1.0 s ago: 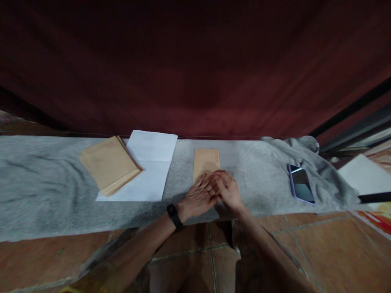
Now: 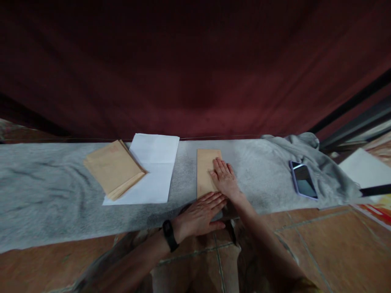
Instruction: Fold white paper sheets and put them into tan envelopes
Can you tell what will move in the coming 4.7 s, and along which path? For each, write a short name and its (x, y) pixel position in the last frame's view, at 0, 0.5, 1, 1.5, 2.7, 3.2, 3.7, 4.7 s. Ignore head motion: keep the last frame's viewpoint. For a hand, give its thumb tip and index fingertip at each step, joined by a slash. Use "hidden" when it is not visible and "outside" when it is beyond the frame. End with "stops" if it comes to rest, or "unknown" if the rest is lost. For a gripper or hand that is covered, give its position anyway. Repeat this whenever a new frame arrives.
tan envelope: (210, 173) (210, 173) (211, 174) (211, 174) (218, 170) stops
left hand: (225, 228)/(228, 202) (221, 218)/(216, 192) (219, 216)/(216, 192) (208, 204)/(204, 189) (213, 197)/(213, 196) (222, 199)/(225, 190) (223, 212)/(226, 201) (207, 205)/(211, 199)
right hand: (212, 173)/(214, 161) (218, 174)/(222, 163) (214, 184)/(216, 170) (222, 185)/(221, 178) unknown

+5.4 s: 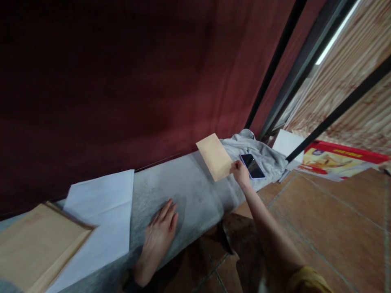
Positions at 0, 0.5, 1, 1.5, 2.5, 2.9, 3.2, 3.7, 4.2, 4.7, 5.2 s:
tan envelope: (215, 156) (227, 163) stops
white paper sheet: (96, 220) (96, 220) (96, 222) (98, 221) (169, 197) (178, 195) (176, 199) stops
left hand: (175, 215)/(177, 206) (174, 215)/(176, 207) (131, 218)/(126, 215) (123, 219)/(123, 222) (174, 204)/(177, 202) (179, 209)/(173, 195) (178, 211)/(175, 195) (171, 211)/(163, 197) (171, 213)/(164, 198) (188, 223)/(184, 204) (177, 196)/(175, 185)
right hand: (235, 166)/(231, 166) (232, 168)/(233, 164) (218, 176)/(221, 170) (214, 176)/(215, 174) (193, 187)/(192, 190) (200, 184)/(197, 181) (177, 203)/(174, 192) (182, 204)/(183, 189) (191, 195)/(193, 181) (185, 202)/(184, 188) (181, 189)/(182, 179)

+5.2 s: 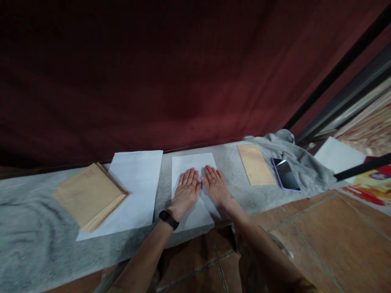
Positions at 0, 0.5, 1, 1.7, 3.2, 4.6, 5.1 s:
white paper sheet: (195, 188) (196, 189) (195, 190) (197, 188) (198, 184) (198, 176) (197, 169)
left hand: (198, 185)/(197, 173) (192, 170)/(191, 161) (183, 167)/(177, 160) (192, 186)/(193, 173) (209, 221)/(212, 208) (187, 202)/(192, 194) (179, 176)/(179, 176)
right hand: (203, 179)/(204, 169) (195, 169)/(196, 162) (204, 167)/(209, 159) (199, 185)/(200, 173) (219, 176)/(218, 170) (219, 180)/(210, 175) (218, 178)/(217, 180)

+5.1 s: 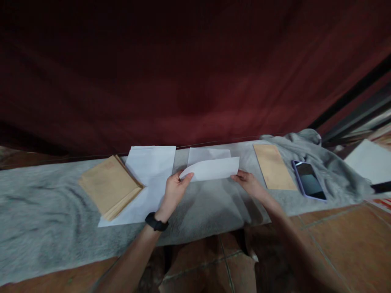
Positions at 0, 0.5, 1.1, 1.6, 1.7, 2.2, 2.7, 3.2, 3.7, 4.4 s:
white paper sheet: (210, 168) (212, 167) (211, 176) stops
left hand: (193, 174)/(192, 173) (195, 179)/(194, 173) (193, 182)/(189, 169) (207, 186)/(208, 175) (208, 187)/(210, 175) (206, 180)/(207, 167) (204, 173)/(201, 163) (203, 174)/(196, 163) (202, 174)/(196, 164) (208, 178)/(203, 166)
right hand: (233, 178)/(230, 180) (235, 175)/(239, 182) (236, 177)/(235, 171) (214, 184)/(211, 174) (211, 184)/(209, 173) (209, 176)/(207, 167) (213, 169)/(216, 160) (223, 169)/(227, 161) (233, 169)/(234, 168) (231, 173)/(231, 168)

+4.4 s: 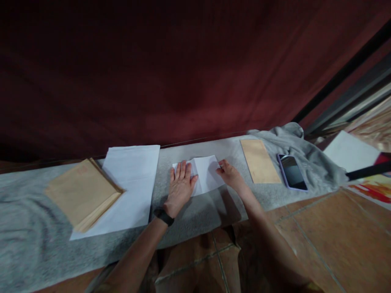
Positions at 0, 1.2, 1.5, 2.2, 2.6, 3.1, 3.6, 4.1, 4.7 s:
left hand: (195, 177)/(189, 165) (201, 180)/(198, 169) unknown
right hand: (219, 170)/(218, 165) (220, 172)/(218, 174) (220, 171)/(218, 172) (219, 172)/(218, 175) (203, 171)/(202, 164) (199, 176)/(200, 165) (210, 170)/(213, 159) (200, 168)/(201, 160) (194, 172)/(193, 163)

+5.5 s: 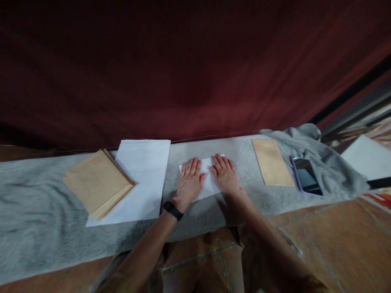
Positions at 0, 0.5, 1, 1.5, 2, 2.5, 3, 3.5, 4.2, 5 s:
right hand: (212, 168)/(213, 158) (210, 169)/(212, 159) (206, 174)/(205, 163) (212, 171)/(213, 161) (216, 170)/(218, 160) (210, 175)/(212, 164) stops

